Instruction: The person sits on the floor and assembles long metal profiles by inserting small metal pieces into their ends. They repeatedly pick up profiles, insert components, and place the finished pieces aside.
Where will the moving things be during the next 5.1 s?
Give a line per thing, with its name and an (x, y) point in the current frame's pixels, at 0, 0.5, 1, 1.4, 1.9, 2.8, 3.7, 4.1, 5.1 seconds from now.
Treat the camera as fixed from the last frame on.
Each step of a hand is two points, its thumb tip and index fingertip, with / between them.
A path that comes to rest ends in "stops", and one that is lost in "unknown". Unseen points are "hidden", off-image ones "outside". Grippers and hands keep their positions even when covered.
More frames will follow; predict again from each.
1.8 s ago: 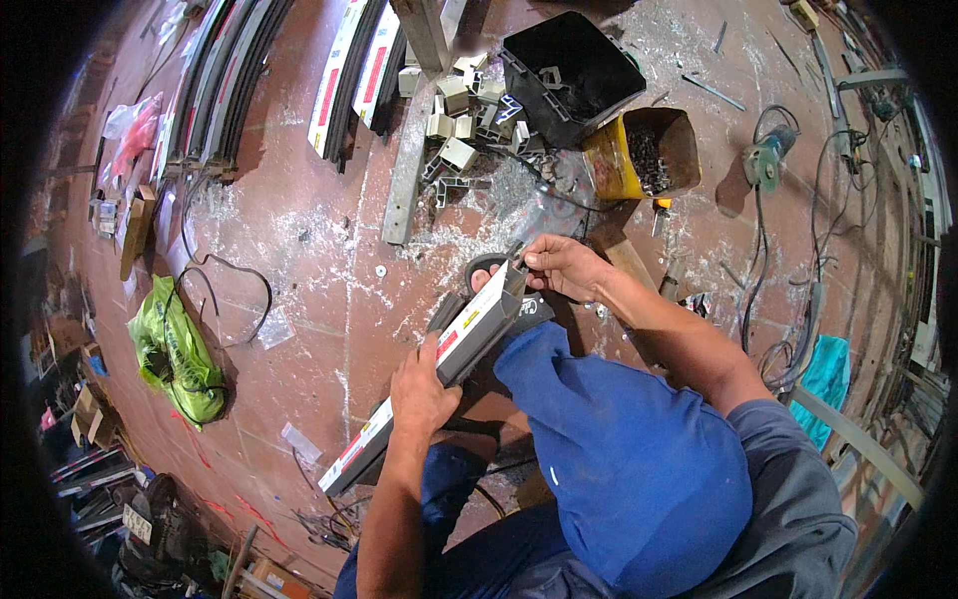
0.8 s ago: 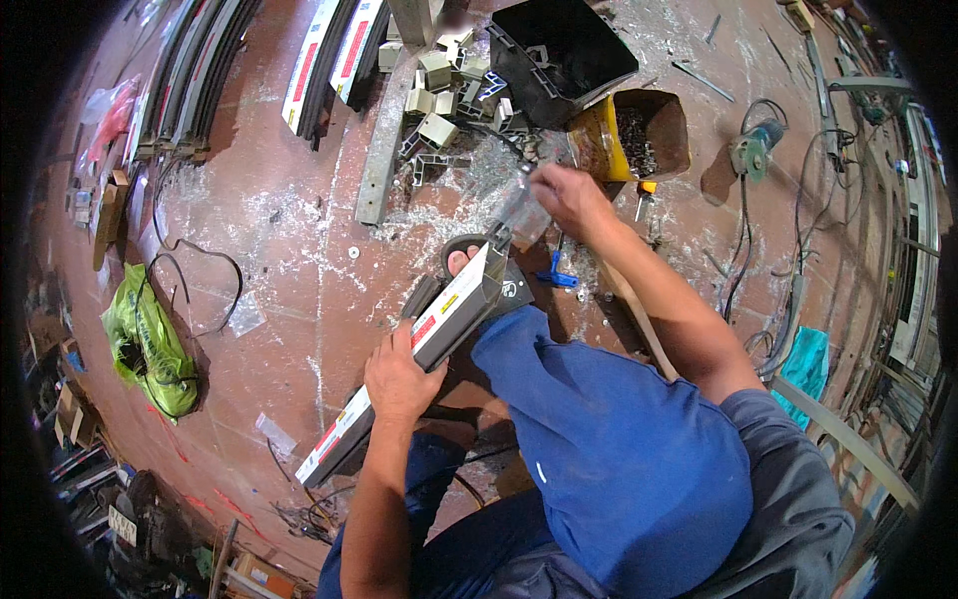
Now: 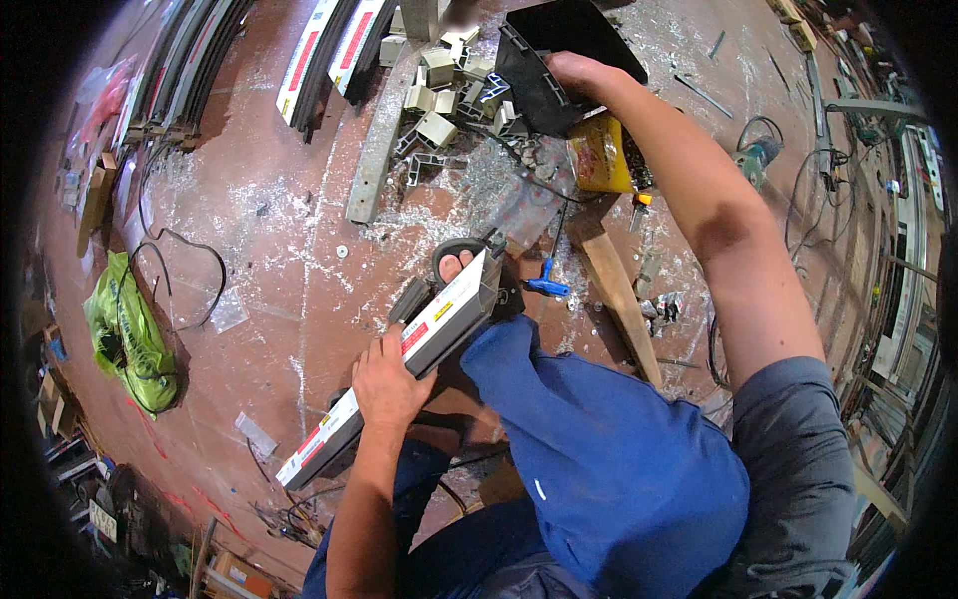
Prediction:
small flat metal insert: hidden hidden (585, 31) (587, 29) (581, 21) (519, 265) (506, 250) (506, 255) hidden
right hand: (533, 88)/(531, 87) (567, 47)/(568, 44) (591, 32)/(575, 23) (596, 32)/(574, 16) (585, 26)/(582, 31) (535, 252)/(534, 250) (508, 250)/(511, 237) (517, 261)/(514, 260) (560, 83)/(560, 82)

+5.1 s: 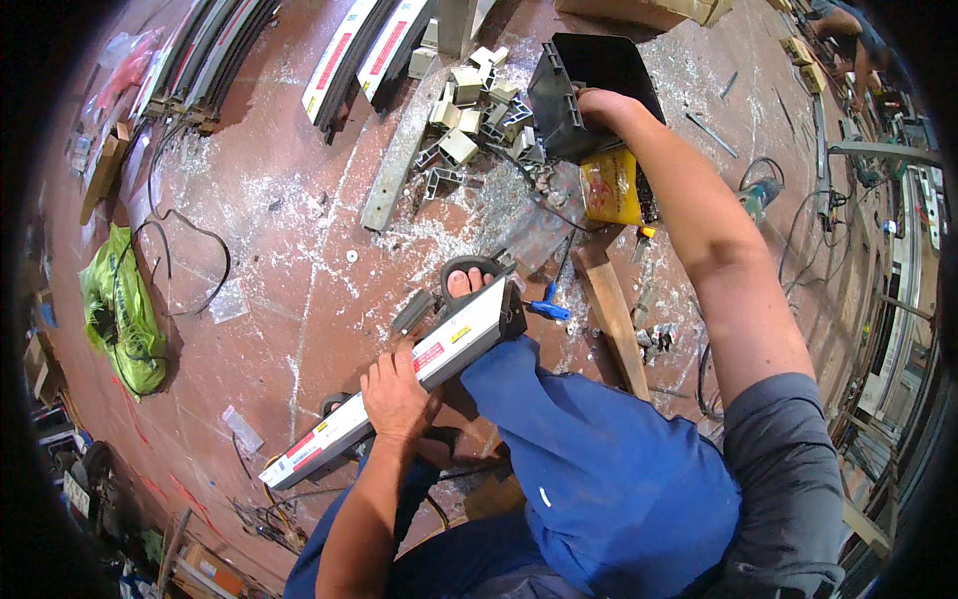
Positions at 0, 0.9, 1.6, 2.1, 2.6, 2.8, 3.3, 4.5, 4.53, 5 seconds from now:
long metal profile with white label film: (392, 388) (376, 372) (377, 367) (365, 374) (365, 365) (366, 363) (367, 364) (367, 363) (367, 364) (364, 355)
small flat metal insert: hidden (602, 63) (616, 70) (534, 189) (464, 261) (458, 266) (459, 267) hidden hidden hidden
wooden block: (612, 319) (612, 319) (612, 319) (612, 319) (612, 319) (612, 319) (612, 319) (612, 319) (612, 319) (575, 301)
left hand: (430, 378)/(405, 341) (417, 375)/(393, 333) (414, 372)/(397, 334) (413, 373)/(395, 334) (405, 373)/(395, 332) stops
right hand: (561, 113)/(561, 111) (611, 62)/(605, 71) (623, 56)/(617, 60) (554, 183)/(540, 167) (476, 263)/(470, 250) (473, 266)/(465, 257) (477, 263)/(465, 258) (583, 289)/(606, 249) (592, 295)/(619, 256) (569, 324)/(591, 277)

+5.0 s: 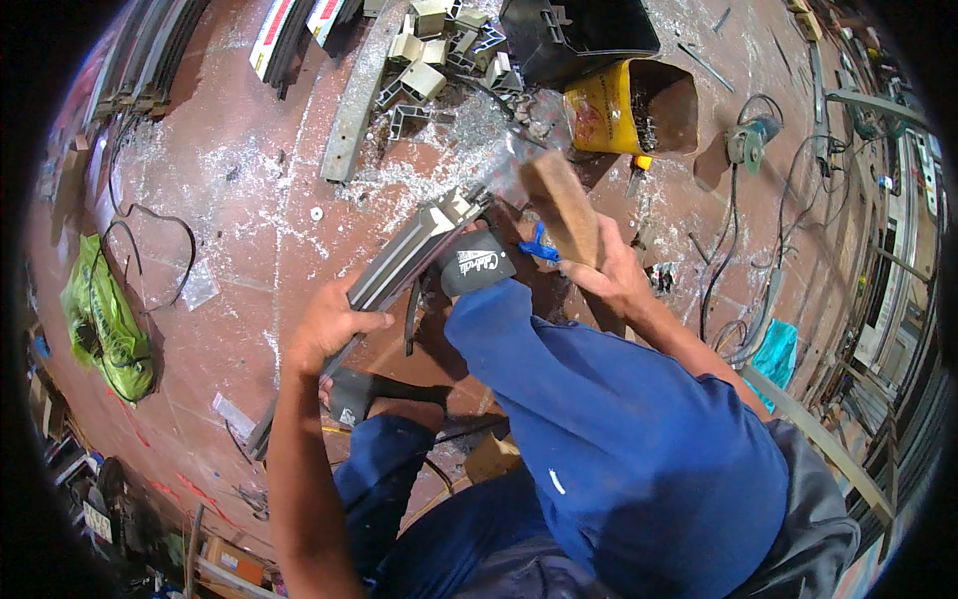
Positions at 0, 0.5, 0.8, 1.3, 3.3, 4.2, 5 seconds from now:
long metal profile with white label film: (346, 313) (347, 313) (344, 314) (342, 319) (346, 325) (331, 350) (305, 309)
wooden block: (578, 240) (553, 240) (543, 240) (601, 238) (609, 242) stops
left hand: (388, 323)/(383, 287) (388, 321)/(380, 289) (388, 321)/(379, 291) (390, 323)/(380, 290) (392, 328)/(380, 294) (409, 288)/(366, 265) (363, 266)/(354, 235)
right hand: (569, 266)/(592, 214) (549, 266)/(569, 204) (544, 271)/(559, 209) (584, 260)/(610, 221) (491, 221)/(461, 182) (493, 206)/(494, 197) (455, 169)/(451, 177)

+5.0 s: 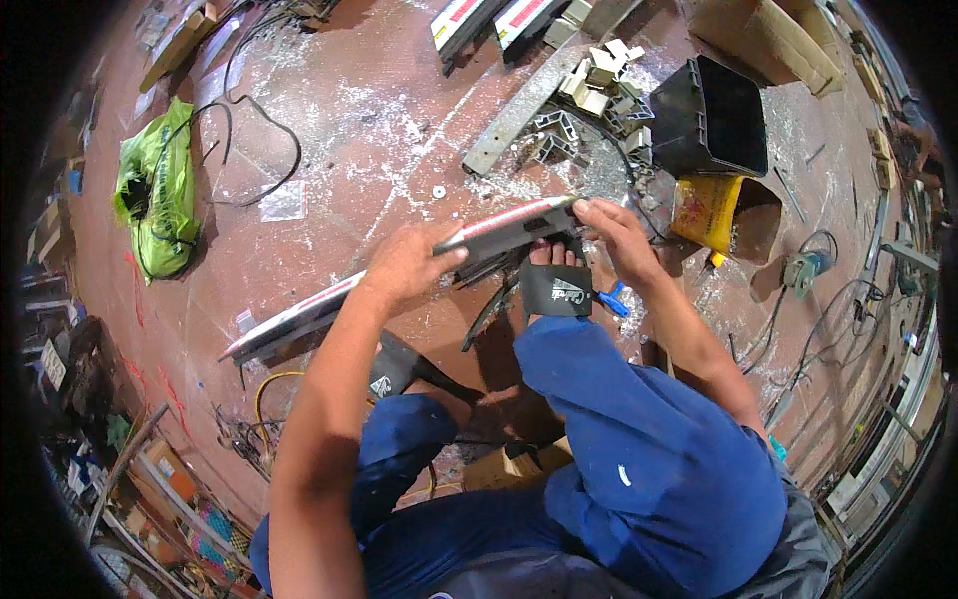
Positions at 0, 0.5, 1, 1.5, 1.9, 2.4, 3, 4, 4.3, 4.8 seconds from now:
long metal profile with white label film: (397, 270) (401, 252) (399, 241) (393, 237) stops
blue T-handle hex key: (611, 299) (611, 299) (611, 299) (611, 299) (611, 299) (611, 299) hidden (666, 189) (666, 199) (660, 214)
small screw: hidden hidden hidden hidden hidden hidden (595, 298) (539, 266) (558, 247) (556, 249)
left hand: (461, 256)/(460, 225) (458, 225)/(438, 224) (459, 239)/(431, 202) (447, 232)/(422, 194) (461, 233)/(431, 177) (508, 229)/(488, 213) (593, 301)/(589, 309) (532, 265)/(538, 262) (548, 252)/(558, 243) (544, 251)/(552, 241)
right hand: (579, 208)/(567, 213) (565, 201)/(560, 193) (708, 222)/(707, 223) (715, 222)/(715, 213) (740, 222)/(740, 213) (741, 221)/(747, 226) (604, 311)/(614, 303) (648, 213)/(646, 205) (632, 207)/(629, 193) (617, 224)/(612, 213)

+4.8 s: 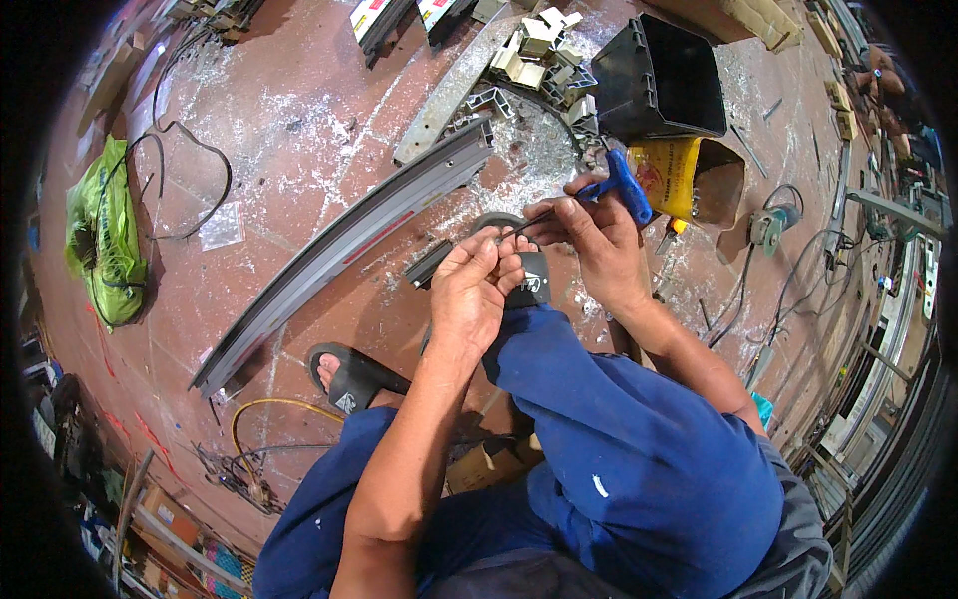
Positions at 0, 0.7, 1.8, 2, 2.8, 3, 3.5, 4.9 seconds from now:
long metal profile with white label film: (329, 244) (329, 244) (315, 267) (311, 272) (308, 276) (308, 277) (308, 275) (259, 228)
blue T-handle hex key: (611, 186) (614, 186) (501, 125) (488, 121) (437, 101) (430, 93) (465, 119) (549, 95)
left hand: (489, 241)/(497, 229) (501, 243)/(497, 232) (395, 233)/(359, 205) (395, 236)/(358, 205) (395, 236)/(357, 200) (394, 236)/(357, 202) (396, 232)/(360, 204) (193, 248)/(209, 230)
right hand: (564, 202)/(558, 191) (542, 222)/(533, 226) (469, 149)/(466, 147) (461, 153)/(459, 149) (439, 149)/(449, 130) (449, 144)/(456, 132) (442, 152)/(448, 139) (522, 161)/(510, 169)

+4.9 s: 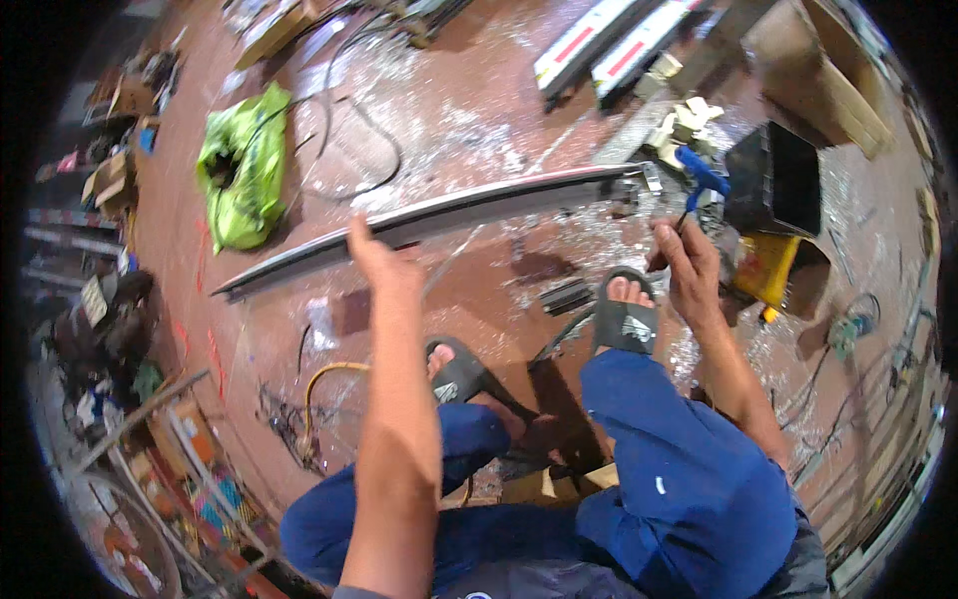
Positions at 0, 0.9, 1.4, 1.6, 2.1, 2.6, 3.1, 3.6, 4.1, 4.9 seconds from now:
long metal profile with white label film: (424, 216) (530, 280) (510, 339) (499, 309) (508, 300) (509, 299) (511, 299) (524, 284) (509, 275) (506, 277)
blue T-handle hex key: (698, 183) (722, 271) stops
aluminium corner connector: hidden hidden (692, 276) (668, 291) (648, 266) (645, 269) (639, 269) hidden hidden hidden
left hand: (355, 209)/(370, 201) (438, 372)/(443, 334) (434, 353)/(435, 350) (430, 319)/(417, 333) (446, 306)/(443, 332) (450, 303)/(445, 329) (451, 304)/(445, 330) (449, 326)/(432, 316) (445, 307)/(442, 275) (511, 309)/(508, 250)
right hand: (664, 230)/(652, 234) (630, 204)/(649, 199) (704, 281)/(705, 266) (684, 290)/(678, 277) (656, 273)/(662, 260) (652, 278)/(658, 264) (646, 275)/(648, 267) (659, 260)/(646, 255) (653, 252)/(656, 232) (753, 286)/(760, 280)

